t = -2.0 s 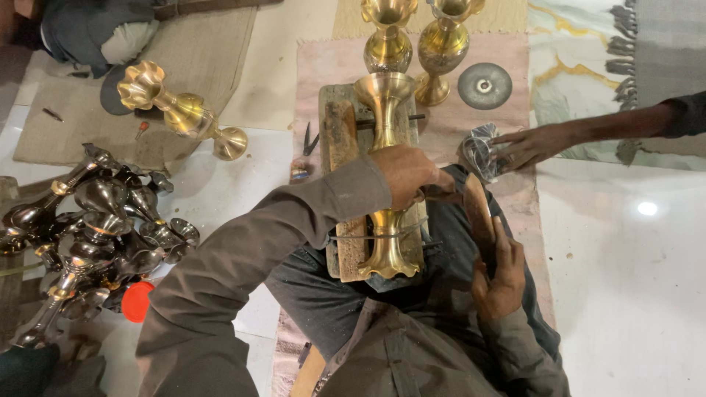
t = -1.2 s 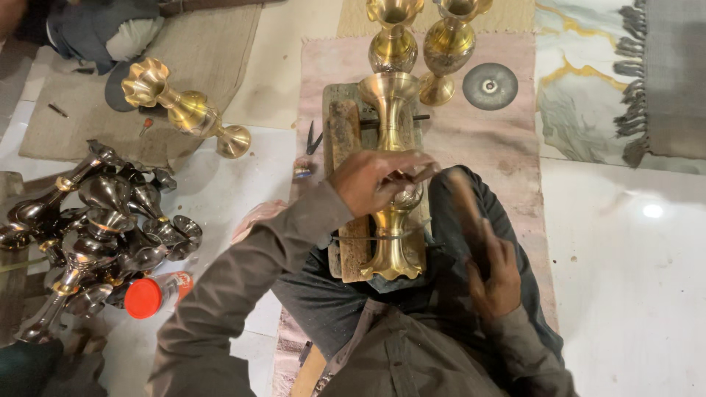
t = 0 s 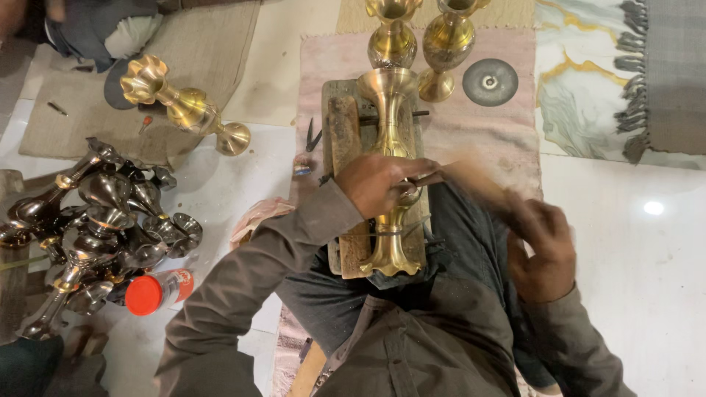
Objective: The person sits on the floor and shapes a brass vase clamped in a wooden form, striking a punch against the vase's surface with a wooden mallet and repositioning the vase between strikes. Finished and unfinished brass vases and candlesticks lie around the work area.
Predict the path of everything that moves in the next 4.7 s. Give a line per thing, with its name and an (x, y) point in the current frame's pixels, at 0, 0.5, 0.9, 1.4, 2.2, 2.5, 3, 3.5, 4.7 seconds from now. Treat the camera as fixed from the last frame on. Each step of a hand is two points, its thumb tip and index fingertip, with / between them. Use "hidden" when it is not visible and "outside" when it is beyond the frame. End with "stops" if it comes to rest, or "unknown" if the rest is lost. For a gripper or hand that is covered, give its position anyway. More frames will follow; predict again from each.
wooden mallet stick: (496, 198) (488, 215) (491, 224) (487, 213) (531, 239) (494, 216) (478, 177) (482, 122) (418, 105)
small metal punch: (426, 180) (437, 190) (438, 196) (433, 191) (432, 198) (389, 160) (394, 163) (394, 163) (370, 183)
left hand: (399, 189)/(435, 165) (412, 193)/(450, 181) (411, 193)/(453, 190) (417, 198)/(447, 177) (409, 201)/(446, 189) (398, 166)/(406, 151) (393, 177)/(392, 145) (393, 178)/(400, 152) (380, 181)/(361, 161)
right hand: (518, 232)/(526, 195) (495, 252)/(509, 214) (493, 251)/(518, 219) (497, 252)/(509, 216) (508, 249)/(525, 223) (495, 249)/(506, 208) (514, 206)/(492, 169) (523, 147)/(494, 104) (446, 115)/(391, 105)

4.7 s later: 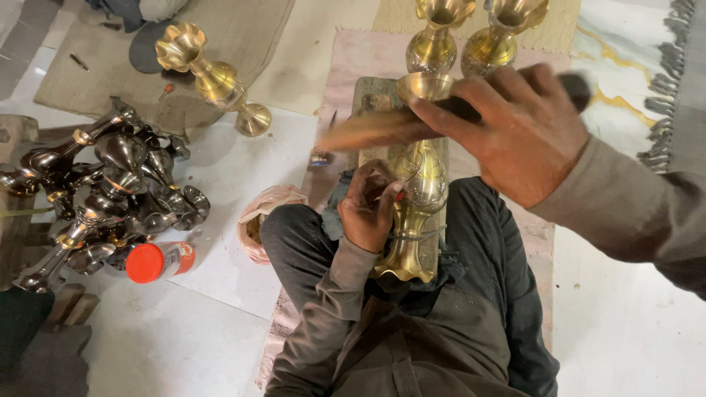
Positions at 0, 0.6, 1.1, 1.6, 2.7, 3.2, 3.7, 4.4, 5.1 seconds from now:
wooden mallet stick: (452, 115) (476, 128) (474, 136) (448, 146) (484, 148) (494, 151) (489, 148) (484, 164) (471, 184)
small metal punch: (386, 184) (386, 185) (387, 187) (386, 187) (406, 180) (397, 186) (392, 198) (394, 205) (398, 223)
left hand: (397, 184)/(381, 161) (396, 189)/(377, 170) (395, 193)/(382, 176) (400, 193)/(384, 178) (408, 192)/(404, 174) (408, 192)/(400, 175) (405, 196)/(394, 181) (409, 197)/(399, 188) (410, 208)/(402, 197)
right hand: (478, 129)/(426, 110) (456, 146)/(425, 119) (470, 149)/(427, 124) (457, 162)/(426, 134) (515, 168)/(481, 134) (502, 160)/(460, 139) (486, 166)/(449, 137) (484, 179)/(446, 154) (496, 190)/(459, 167)

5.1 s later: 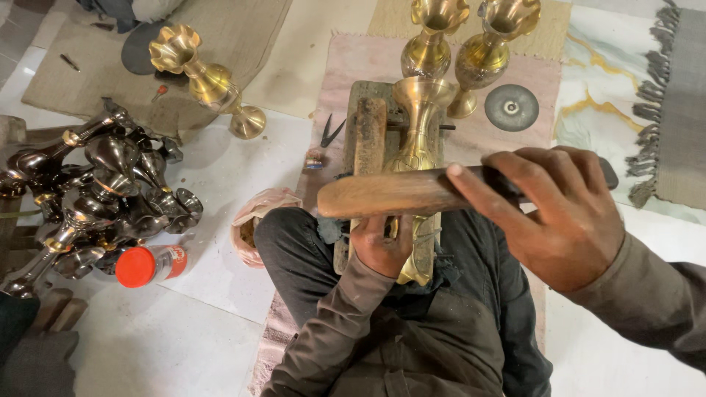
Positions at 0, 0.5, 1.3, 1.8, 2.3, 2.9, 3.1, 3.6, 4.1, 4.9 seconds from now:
wooden mallet stick: (466, 187) (496, 199) (520, 171) (517, 143) (511, 131) (506, 123) (495, 120) (504, 137) (506, 149) (513, 157)
small metal punch: (393, 226) (392, 170) (418, 162) (418, 162) (413, 159) (407, 167) (401, 171) (395, 181) (390, 167) (423, 164)
left hand: (404, 211)/(397, 201) (400, 179)/(397, 152) (419, 179)/(421, 135) (414, 178)/(421, 142) (403, 177)/(413, 139) (408, 180)/(404, 148) (403, 185)/(396, 152) (400, 191)/(384, 167) (397, 175)/(380, 145) (419, 181)/(421, 144)
right hand: (490, 194)/(454, 170) (516, 224)/(504, 186) (546, 187)/(514, 156) (542, 161)/(509, 123) (539, 150)/(503, 113) (526, 134)/(490, 99) (520, 137)/(484, 102) (517, 146)/(465, 126) (532, 166)/(501, 136) (534, 185)/(526, 134)

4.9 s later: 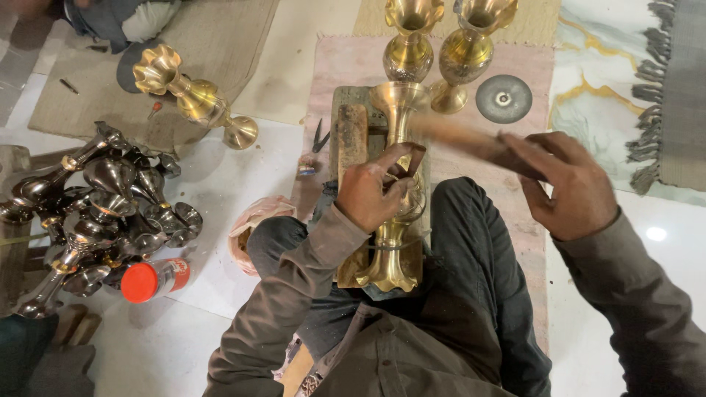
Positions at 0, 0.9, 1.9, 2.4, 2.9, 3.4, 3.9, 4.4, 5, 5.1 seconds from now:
wooden mallet stick: (502, 152) (507, 188) (525, 247) (523, 261) (499, 236) (478, 186) (498, 148) (455, 119) (465, 114) (474, 124)
small metal punch: (414, 164) (435, 174) (448, 203) (447, 211) (431, 177) (389, 175) (383, 172) (375, 174) (388, 166) (391, 166)
left hand: (410, 181)/(409, 144) (422, 190)/(441, 154) (423, 207)/(464, 194) (420, 210)/(462, 202) (426, 189)/(448, 164) (396, 181)/(379, 154) (391, 183)/(369, 154) (385, 187)/(364, 160) (390, 183)/(382, 152) (392, 183)/(383, 150)
right hand: (526, 179)/(513, 129) (522, 219)/(526, 178) (496, 274)/(518, 245) (492, 279)/(527, 253) (488, 266)/(506, 230) (507, 210)/(482, 172) (509, 156)/(467, 134) (472, 131)/(424, 109) (497, 131)/(449, 102) (494, 137)/(451, 104)

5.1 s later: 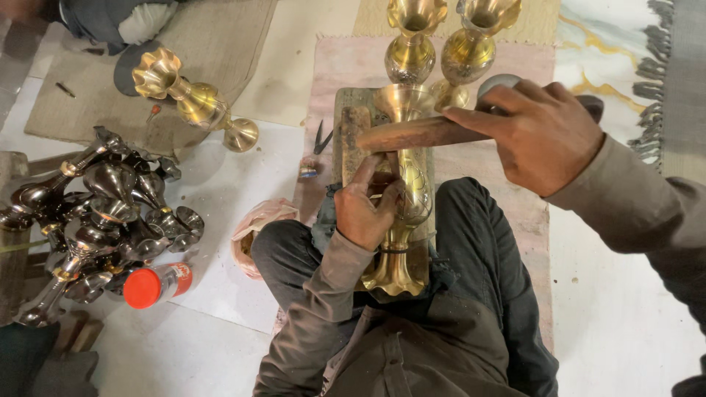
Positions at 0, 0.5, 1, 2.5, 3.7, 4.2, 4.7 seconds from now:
wooden mallet stick: (478, 125) (492, 136) (497, 148) (533, 198) (526, 137) (485, 196) (515, 183)
small metal punch: (394, 168) (404, 168) (413, 169) (446, 180) (425, 168) (428, 162) (441, 170)
left hand: (395, 185)/(386, 152) (402, 184)/(401, 149) (409, 188)/(411, 153) (434, 198)/(463, 168) (423, 184)/(426, 146) (421, 181)/(435, 138) (427, 187)/(451, 153)
right hand: (497, 137)/(454, 105) (515, 152)/(477, 114) (522, 172)/(501, 129) (518, 231)/(536, 192) (527, 183)/(530, 137) (502, 224)/(489, 183) (515, 215)/(524, 173)

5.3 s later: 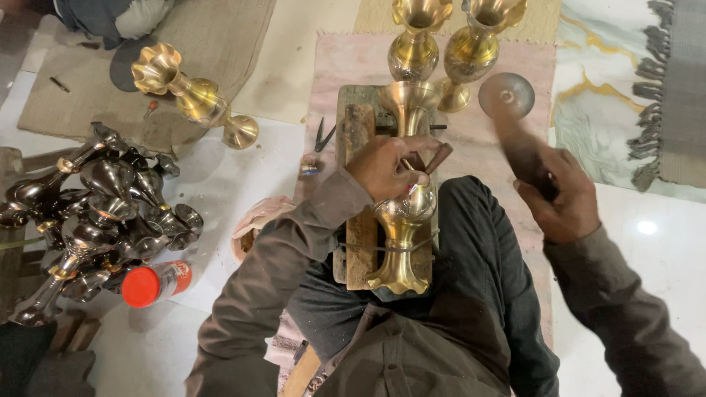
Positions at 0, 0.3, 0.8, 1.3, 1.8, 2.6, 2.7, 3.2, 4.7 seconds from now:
wooden mallet stick: (524, 154) (500, 140) (507, 146) (479, 112) (470, 106) (503, 141) (526, 137) (508, 197) (489, 206)
small metal punch: (436, 160) (422, 157) (395, 162) (391, 166) (396, 159) (424, 157) (429, 157) (416, 135) (447, 164)
left hand: (431, 180)/(448, 140) (421, 175)/(422, 140) (403, 176)/(382, 142) (400, 179)/(376, 149) (403, 178)/(389, 147) (420, 175)/(422, 141) (425, 179)/(432, 142) (417, 155)/(420, 116) (431, 187)/(451, 149)
right hand: (521, 186)/(529, 138) (526, 161)/(504, 117) (518, 158)/(478, 129) (497, 126)/(454, 102) (497, 123)/(456, 97) (538, 165)/(516, 119) (536, 176)/(527, 128) (513, 232)/(519, 195) (482, 244)/(492, 205)

